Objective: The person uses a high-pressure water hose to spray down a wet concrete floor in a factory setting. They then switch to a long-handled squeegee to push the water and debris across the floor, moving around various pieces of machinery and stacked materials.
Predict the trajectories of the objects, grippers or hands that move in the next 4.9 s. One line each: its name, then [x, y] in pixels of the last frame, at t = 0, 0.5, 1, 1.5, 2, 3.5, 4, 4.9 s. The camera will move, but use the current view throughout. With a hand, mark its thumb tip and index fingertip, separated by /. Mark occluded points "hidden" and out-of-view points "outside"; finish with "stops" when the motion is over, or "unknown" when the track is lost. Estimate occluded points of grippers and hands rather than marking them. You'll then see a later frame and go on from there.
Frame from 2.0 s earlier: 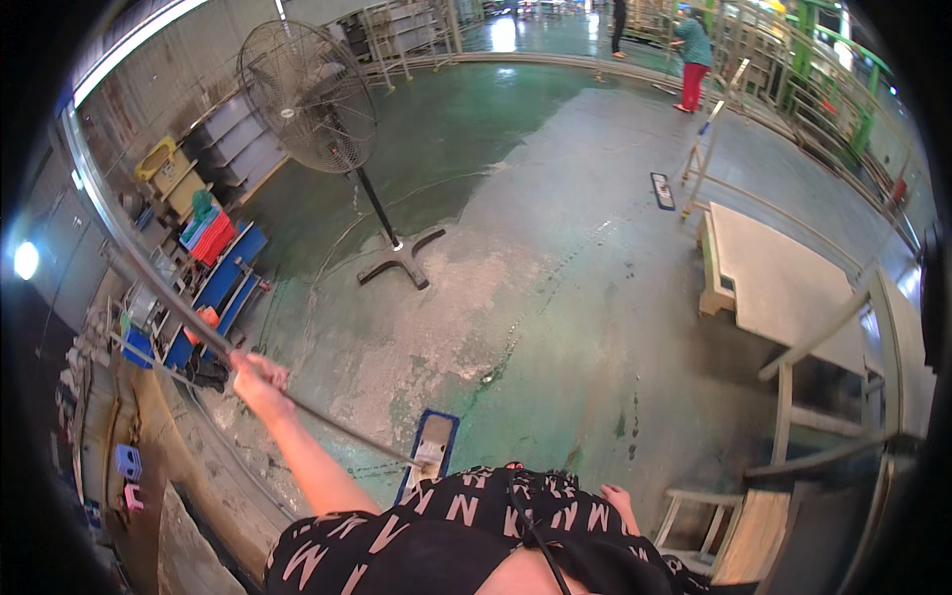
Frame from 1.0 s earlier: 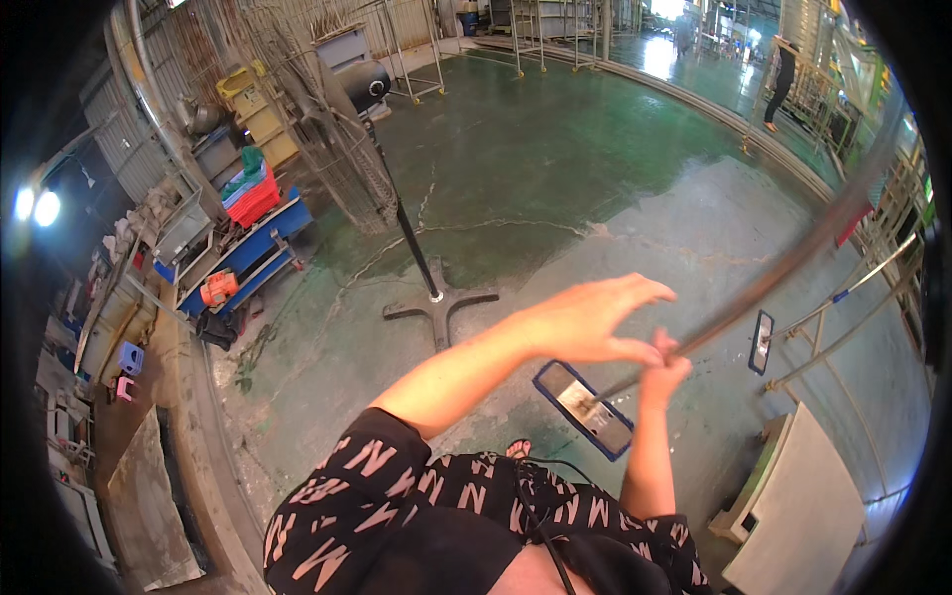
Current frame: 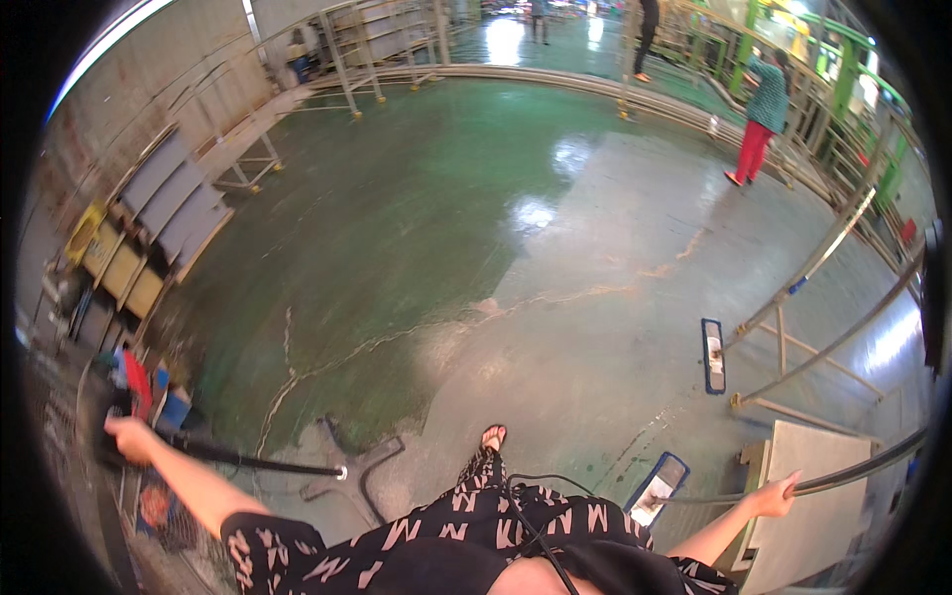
flat mop with blue-edged head and metal handle: [654, 494] [652, 375] [700, 283] [724, 248] [738, 203] [819, 199] [842, 222] [872, 244]
left hand: [113, 414]/[130, 430] [293, 301]/[294, 311] [514, 265]/[509, 273] [533, 219]/[530, 225] [680, 157]/[678, 160] [754, 186]/[752, 186] [803, 192]/[802, 192] [830, 214]/[829, 215]
right hand: [802, 472]/[787, 480] [803, 376]/[786, 384] [793, 298]/[782, 304] [792, 254]/[786, 257] [799, 209]/[793, 210] [850, 214]/[848, 213] [867, 236]/[866, 235] [891, 258]/[890, 256]

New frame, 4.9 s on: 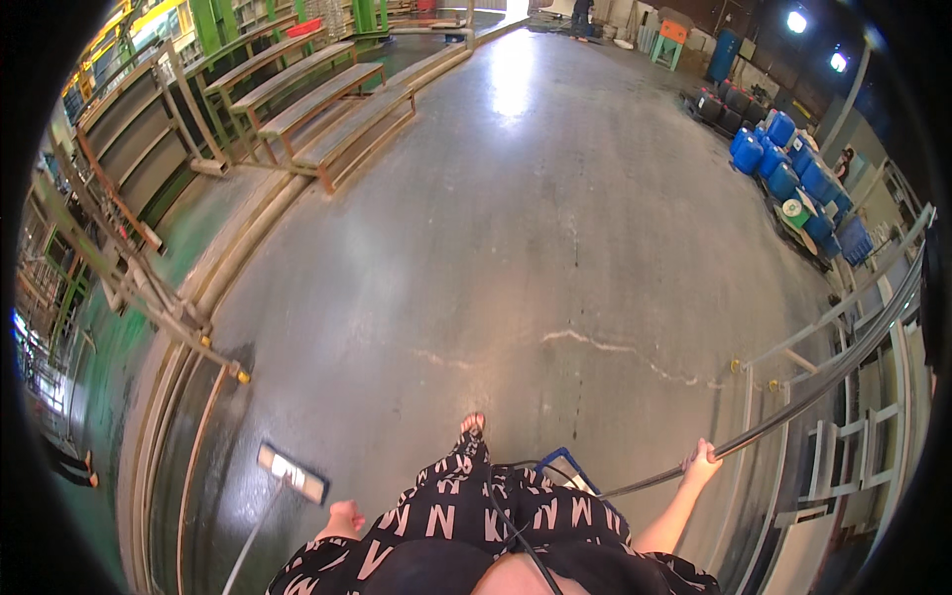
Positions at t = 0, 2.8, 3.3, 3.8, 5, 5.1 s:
flat mop with blue-edged head and metal handle: [574, 482] [579, 49] [582, 49] [587, 48] hidden hidden
right hand: [703, 437]/[702, 454] [615, 40]/[613, 40] [616, 39]/[614, 39] [622, 38]/[620, 38] [653, 37]/[651, 38] [654, 37]/[652, 38]

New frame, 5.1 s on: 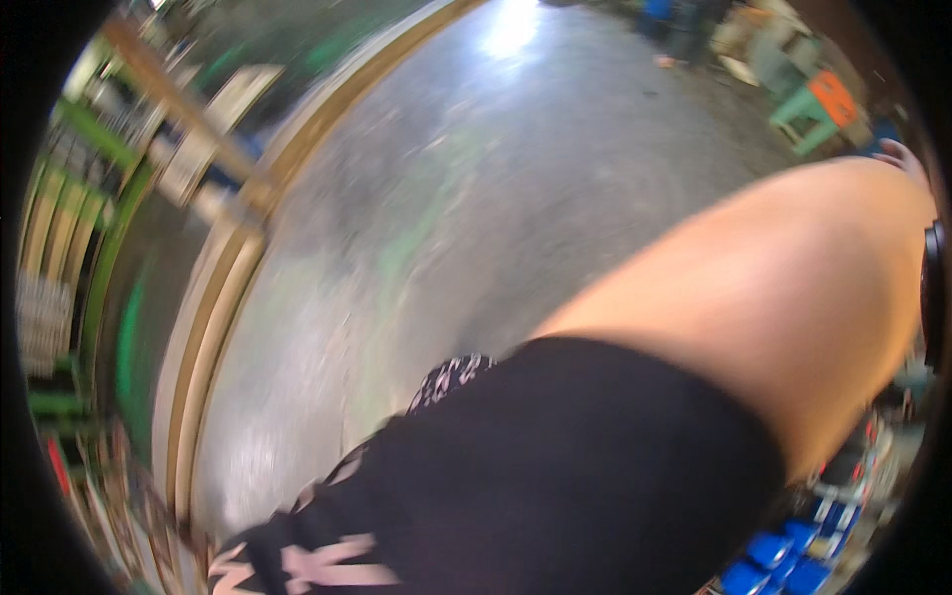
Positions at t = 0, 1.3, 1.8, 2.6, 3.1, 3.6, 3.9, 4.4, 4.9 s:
flat mop with blue-edged head and metal handle: hidden [803, 261] [825, 236] [838, 214] [856, 178] [851, 169] [840, 160] [824, 164] [826, 147]
left hand: [721, 305]/[736, 295] [658, 181]/[655, 185] [813, 165]/[812, 163] [863, 146]/[869, 146] [855, 133]/[858, 134] [843, 137]/[844, 134] [828, 145]/[827, 142] [833, 184]/[829, 183] [824, 164]/[821, 164]
right hand: [721, 560]/[705, 568] [847, 296]/[845, 299] [856, 260]/[855, 262] [842, 204]/[842, 209] [839, 178]/[838, 181] [831, 165]/[831, 165] [832, 162]/[832, 164] [843, 232]/[843, 237] [835, 197]/[834, 199]

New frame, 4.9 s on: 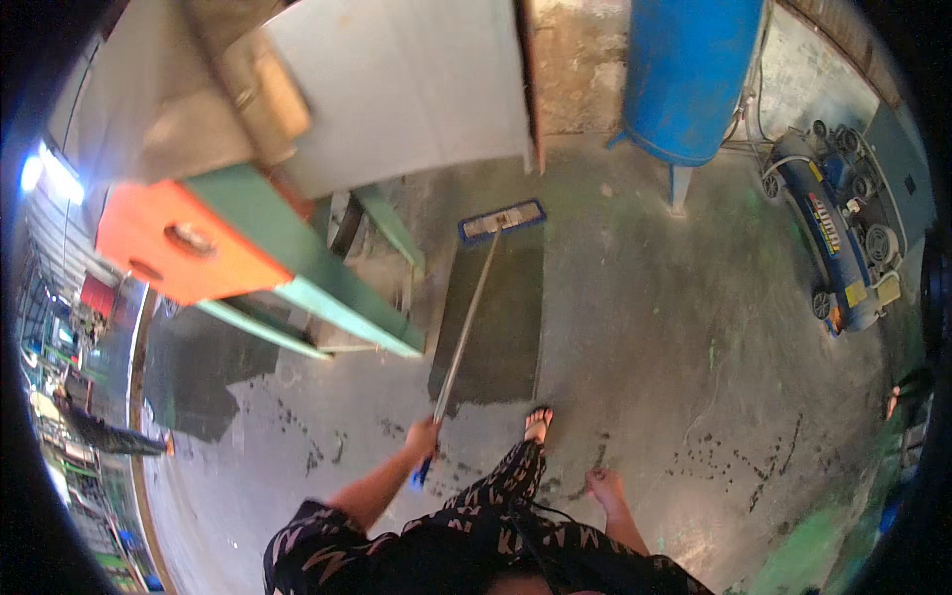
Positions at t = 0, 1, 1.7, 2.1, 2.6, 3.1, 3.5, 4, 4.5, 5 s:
flat mop with blue-edged head and metal handle: [501, 222] [580, 301] [606, 113] [632, 141] [652, 166] [637, 133] [567, 152] [480, 100] [505, 114] [499, 130]
left hand: [436, 421]/[436, 422] [562, 559]/[540, 545] [600, 253]/[587, 247] [661, 369]/[641, 350] [708, 399]/[687, 383] [674, 296]/[650, 288] [719, 342]/[682, 353] [545, 191]/[533, 195] [631, 237]/[611, 242] [665, 211]/[644, 224]
right hand: [591, 475]/[595, 475] [713, 461]/[714, 464] [688, 312]/[687, 312] [745, 347]/[747, 351] [675, 286]/[674, 284] [625, 268]/[630, 260] [614, 312]/[612, 305] [597, 213]/[588, 211] [617, 219]/[611, 221] [544, 241]/[542, 247]

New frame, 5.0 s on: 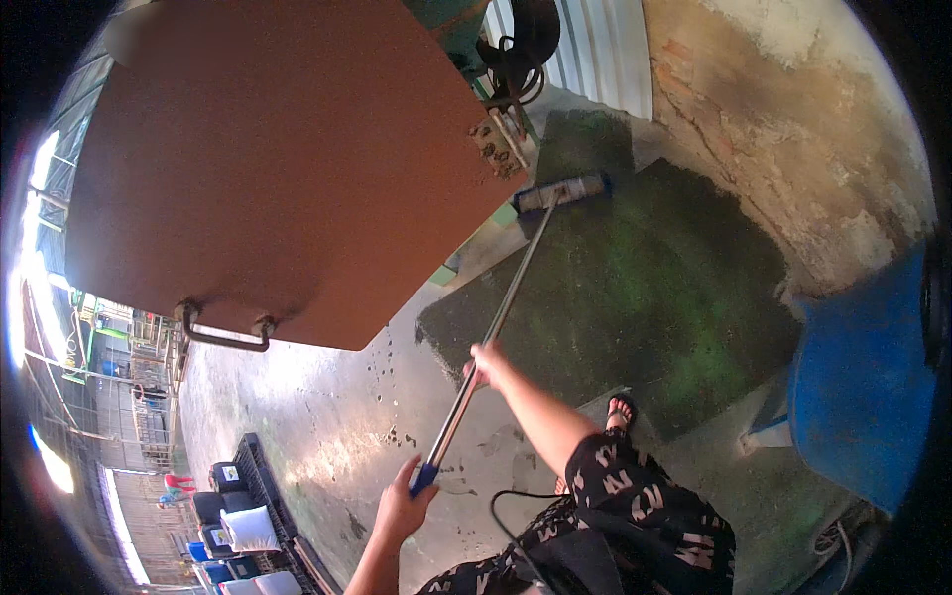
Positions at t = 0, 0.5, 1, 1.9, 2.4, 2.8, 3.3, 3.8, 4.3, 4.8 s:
flat mop with blue-edged head and metal handle: [561, 193] [549, 162] [610, 167] [725, 469] [750, 484] [683, 566] outside outside outside outside
left hand: [440, 496]/[424, 471] [429, 440]/[426, 392] [467, 481]/[468, 424] outside/[481, 587] [483, 574]/[519, 558] outside/[403, 591] outside outside outside outside
right hand: [471, 352]/[481, 349] [462, 323]/[468, 316] [507, 333]/[524, 335] [557, 552]/[576, 537] [595, 528]/[607, 520] [489, 565]/[510, 548] outside outside outside outside

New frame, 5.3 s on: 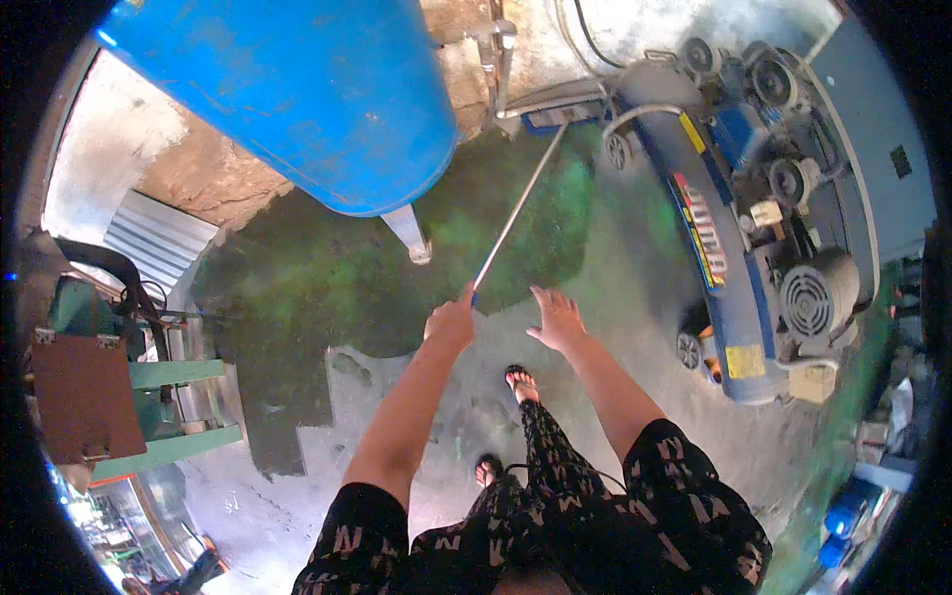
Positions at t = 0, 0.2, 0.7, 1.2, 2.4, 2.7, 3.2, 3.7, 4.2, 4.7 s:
flat mop with blue-edged head and metal handle: [565, 116] [564, 153] [571, 249] [581, 224] [499, 287] [558, 416] [512, 462] [536, 530] [586, 594] outside
left hand: [460, 325]/[466, 286] [449, 430]/[454, 385] [386, 559]/[389, 510] [509, 448]/[520, 412] [342, 594]/[331, 551] outside/[339, 593] outside unknown
right hand: [526, 332]/[531, 286] [501, 362]/[505, 316] [488, 405]/[490, 400] [583, 337]/[584, 334] [418, 436]/[417, 430] [451, 491]/[453, 484] [391, 545]/[390, 539] [429, 588]/[434, 582] [520, 573]/[525, 567] outside/[344, 591]

